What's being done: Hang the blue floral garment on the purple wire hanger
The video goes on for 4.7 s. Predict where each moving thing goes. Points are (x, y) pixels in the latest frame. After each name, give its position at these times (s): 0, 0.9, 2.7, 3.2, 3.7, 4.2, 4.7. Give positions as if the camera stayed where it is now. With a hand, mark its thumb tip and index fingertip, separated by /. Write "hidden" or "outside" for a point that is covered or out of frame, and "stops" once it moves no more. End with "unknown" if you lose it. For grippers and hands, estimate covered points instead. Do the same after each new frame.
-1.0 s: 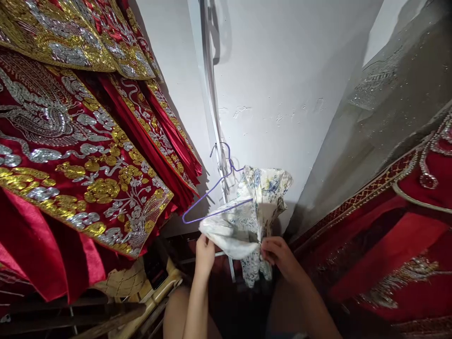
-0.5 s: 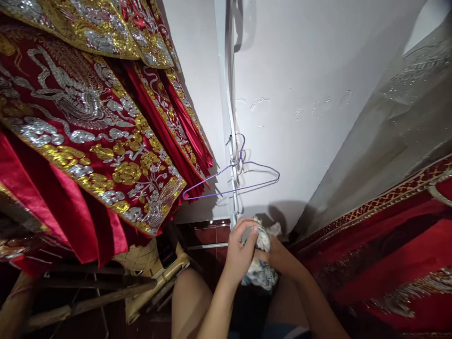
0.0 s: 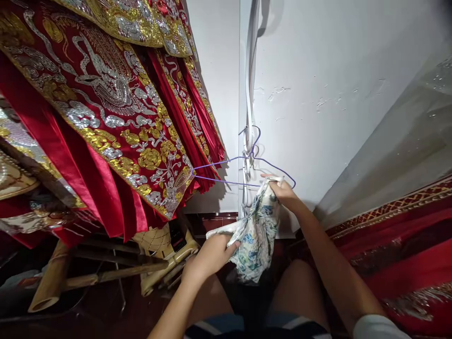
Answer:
blue floral garment: (254, 237) (253, 224) (277, 207) (261, 211) (247, 214) (235, 217) (233, 216)
purple wire hanger: (246, 169) (246, 169) (292, 149) (276, 155) (262, 161) (249, 166) (249, 166)
left hand: (240, 244)/(234, 253) (206, 188)/(207, 191) (232, 182)/(214, 154) unknown
right hand: (269, 183)/(266, 184) (287, 194)/(299, 206) (378, 193)/(333, 185) (368, 257)/(298, 232) (336, 236)/(308, 232) (258, 231)/(255, 238) (246, 229)/(251, 239)

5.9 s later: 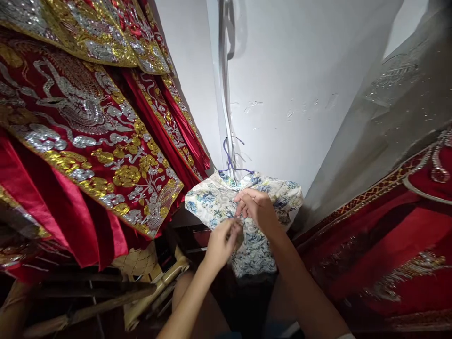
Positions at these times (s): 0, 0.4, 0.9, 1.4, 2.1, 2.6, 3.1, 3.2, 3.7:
blue floral garment: (244, 218) (234, 219) (229, 212) (259, 215) (243, 265) (233, 247) (230, 235) (227, 233) (236, 235)
left hand: (238, 228)/(241, 225) (236, 188)/(241, 191) (170, 185)/(175, 184) unknown
right hand: (240, 195)/(234, 202) (242, 196)/(240, 205) (239, 221)/(241, 233) (253, 240)/(254, 251) (240, 246)/(234, 242) (248, 196)/(241, 188) (248, 194)/(246, 194) (254, 196)/(258, 199) (261, 206)/(268, 212)

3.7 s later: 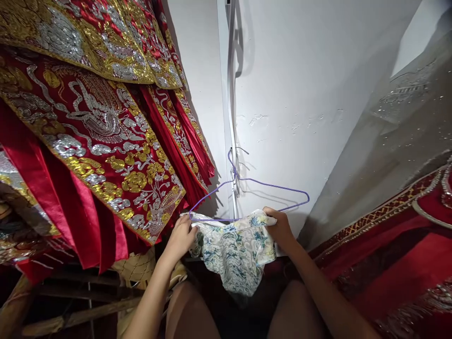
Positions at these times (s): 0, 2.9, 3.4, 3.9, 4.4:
blue floral garment: (236, 248) (243, 231) (232, 237) (216, 237) (234, 221)
purple wire hanger: (242, 193) (255, 176) (236, 186) stops
left hand: (196, 226)/(197, 227) (199, 241)/(211, 235) (229, 260)/(225, 250) (207, 252)/(201, 246) (244, 261)/(242, 256)
right hand: (264, 219)/(270, 226) (314, 194)/(306, 196) (289, 238)/(288, 238) (239, 255)/(244, 273) (244, 254)/(249, 271)

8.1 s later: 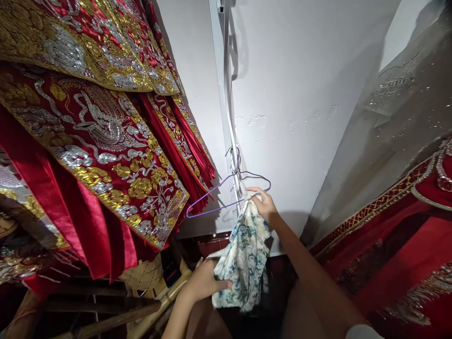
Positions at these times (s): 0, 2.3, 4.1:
blue floral garment: (244, 256) (254, 232) (232, 234)
left hand: (230, 285)/(230, 264) (213, 185)/(210, 185) (233, 249)/(233, 243)
right hand: (250, 198)/(246, 199) (292, 196)/(278, 200) (250, 248)/(252, 260)

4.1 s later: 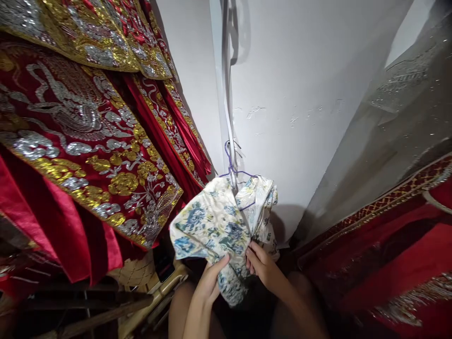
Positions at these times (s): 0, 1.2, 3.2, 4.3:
blue floral garment: (226, 234) (233, 215) (249, 214) (236, 252)
left hand: (227, 249)/(227, 242) (233, 250)/(227, 242) (206, 227)/(205, 224) (214, 264)/(211, 273)
right hand: (244, 248)/(245, 260) (231, 229)/(235, 239) (242, 235)/(246, 248) (245, 207)/(241, 204)

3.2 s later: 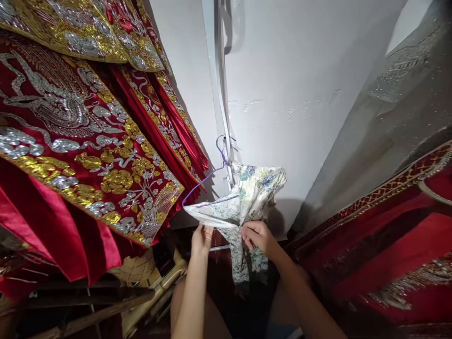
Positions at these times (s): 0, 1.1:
blue floral garment: (247, 209) (235, 246)
left hand: (205, 222)/(204, 219) (214, 258)/(211, 267)
right hand: (241, 229)/(245, 242) (243, 202)/(239, 199)

